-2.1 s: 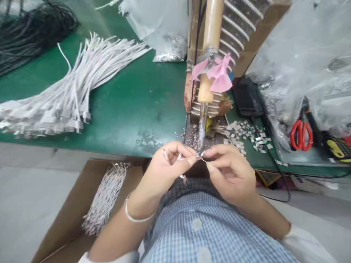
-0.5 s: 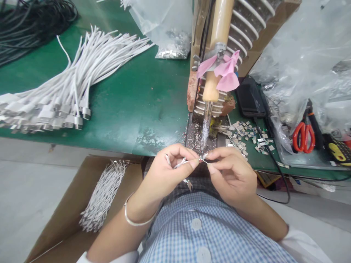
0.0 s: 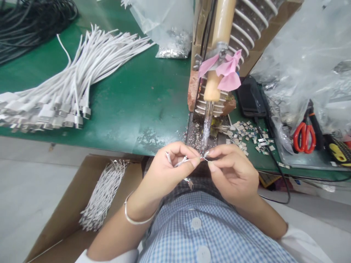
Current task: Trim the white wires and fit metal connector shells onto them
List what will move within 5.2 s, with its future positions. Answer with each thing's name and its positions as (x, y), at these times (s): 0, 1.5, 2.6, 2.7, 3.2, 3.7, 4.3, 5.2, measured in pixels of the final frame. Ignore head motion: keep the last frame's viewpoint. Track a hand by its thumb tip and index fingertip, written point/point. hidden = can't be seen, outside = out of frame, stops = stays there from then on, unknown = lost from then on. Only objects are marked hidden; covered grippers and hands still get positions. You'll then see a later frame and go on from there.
red-handled scissors: (304, 134) (304, 134) (304, 134) (304, 131) (279, 180) (221, 193) (221, 193) (296, 150)
short white cables with metal connectors: (184, 161) (183, 165) (182, 183) (182, 185) (187, 189) (185, 189) (186, 187) (185, 184)
left hand: (201, 159)/(196, 163) (201, 164)/(198, 167) (192, 183)/(197, 180) (194, 184)/(200, 182) (194, 183)/(201, 182) (193, 182)/(199, 178) (194, 180)/(199, 178) (192, 178)/(199, 176)
right hand: (212, 165)/(211, 169) (211, 167)/(210, 170) (314, 136)/(318, 139) (305, 133)/(314, 134) (270, 175)/(268, 162) (224, 204)/(216, 191) (222, 200)/(215, 190) unknown

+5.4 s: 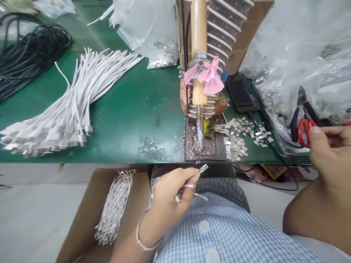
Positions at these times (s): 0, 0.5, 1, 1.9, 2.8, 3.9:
short white cables with metal connectors: (187, 186) (189, 178) (188, 173) (188, 179) (190, 192) (203, 203)
left hand: (193, 180)/(200, 177) (194, 172)/(199, 169) (194, 168)/(198, 166) (195, 172)/(199, 170) (207, 187)/(198, 197) (214, 204)/(210, 207)
right hand: (308, 130)/(304, 132) (214, 167)/(212, 171) (213, 165)/(213, 172) (213, 169)/(211, 175) (220, 194)/(217, 199) (213, 196)/(211, 200)

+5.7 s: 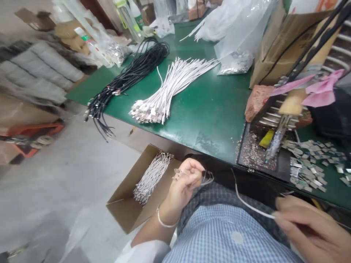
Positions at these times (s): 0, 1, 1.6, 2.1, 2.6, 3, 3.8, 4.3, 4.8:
short white cables with metal connectors: (192, 176) (219, 185) (98, 166) (159, 164) hidden hidden hidden hidden hidden
short white cables with bare wire ends: (250, 206) (254, 209) (249, 212) (247, 211) (251, 201) (249, 198) (248, 196) (253, 207) (247, 202)
left hand: (196, 172)/(203, 172) (213, 164)/(236, 184) (114, 157)/(113, 159) (173, 167)/(173, 162) (258, 204)/(261, 212) (253, 200)/(256, 207) (246, 194)/(254, 193) (260, 212)/(258, 218) (254, 202)/(258, 210)
right hand: (271, 222)/(269, 225) (277, 222)/(275, 225) (284, 234)/(283, 234) (271, 223)/(269, 227) (277, 202)/(276, 210) (267, 204)/(269, 202) (265, 203)/(264, 212) (272, 205)/(273, 212) (267, 198)/(270, 205)

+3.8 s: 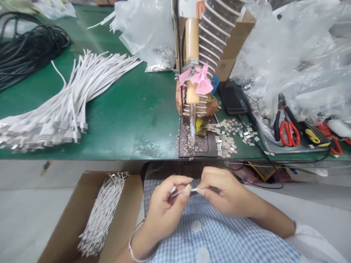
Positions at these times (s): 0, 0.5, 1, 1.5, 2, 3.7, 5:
red-handled scissors: (289, 129) (289, 129) (289, 129) (289, 129) (289, 129) (286, 127) (212, 197)
short white cables with bare wire ends: (189, 191) (189, 201) (186, 199) (185, 201) (183, 202) hidden (177, 198)
left hand: (188, 189)/(193, 185) (196, 202)/(198, 208) (193, 194)/(197, 200) (192, 194)/(200, 191) (190, 198)/(192, 203) unknown
right hand: (202, 189)/(202, 198) (200, 192)/(202, 197) (198, 187)/(201, 192) (200, 186)/(202, 194) (200, 194)/(202, 201) (286, 128)/(295, 127) (212, 197)/(214, 201)

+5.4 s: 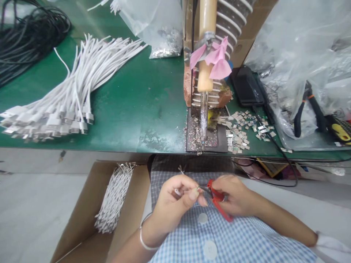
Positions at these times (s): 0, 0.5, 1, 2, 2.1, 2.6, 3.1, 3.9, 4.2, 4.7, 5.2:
red-handled scissors: (217, 197) (215, 196) (215, 194) (211, 192) (211, 191) (213, 189) (212, 190) (210, 193) (210, 190) (211, 186) (211, 187)
short white cables with bare wire ends: (181, 191) (176, 194) (177, 195) (173, 192) (173, 192) (174, 193) (176, 194) (172, 193) (173, 193) stops
left hand: (199, 193)/(198, 195) (195, 188)/(196, 193) (197, 191)/(197, 197) (193, 186)/(195, 187) (193, 186)/(195, 188) (194, 187)/(196, 191) (196, 188)/(196, 192) (190, 185)/(192, 186) (192, 184)/(194, 187) stops
right hand: (211, 198)/(217, 200) (209, 200)/(214, 197) (212, 193)/(215, 195) (204, 200)/(209, 191) (206, 195)/(211, 190) (209, 190)/(213, 191) (210, 189)/(214, 193) (206, 196)/(209, 192) (208, 192)/(207, 188) (211, 186)/(211, 186) (211, 185)/(214, 189)

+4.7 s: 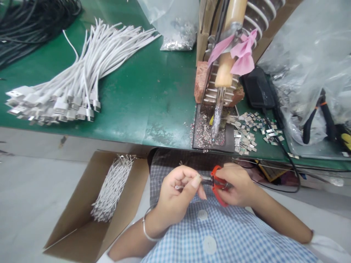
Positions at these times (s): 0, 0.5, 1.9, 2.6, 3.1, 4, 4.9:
red-handled scissors: (218, 183) (217, 184) (213, 196) (213, 201) (219, 191) (220, 189) (216, 191)
short white cables with bare wire ends: (180, 187) (180, 188) (179, 182) (177, 189) (182, 194) stops
left hand: (199, 178)/(199, 182) (198, 179)/(199, 184) (193, 180)/(198, 180) (193, 184)/(199, 183) (198, 187)/(202, 189) (195, 187)/(201, 191) (197, 189)/(201, 194)
right hand: (215, 183)/(215, 184) (215, 182)/(218, 187) (200, 206)/(208, 196) (203, 211)/(205, 202) (210, 196)/(216, 192) (213, 195)/(218, 192) (210, 189)/(217, 195)

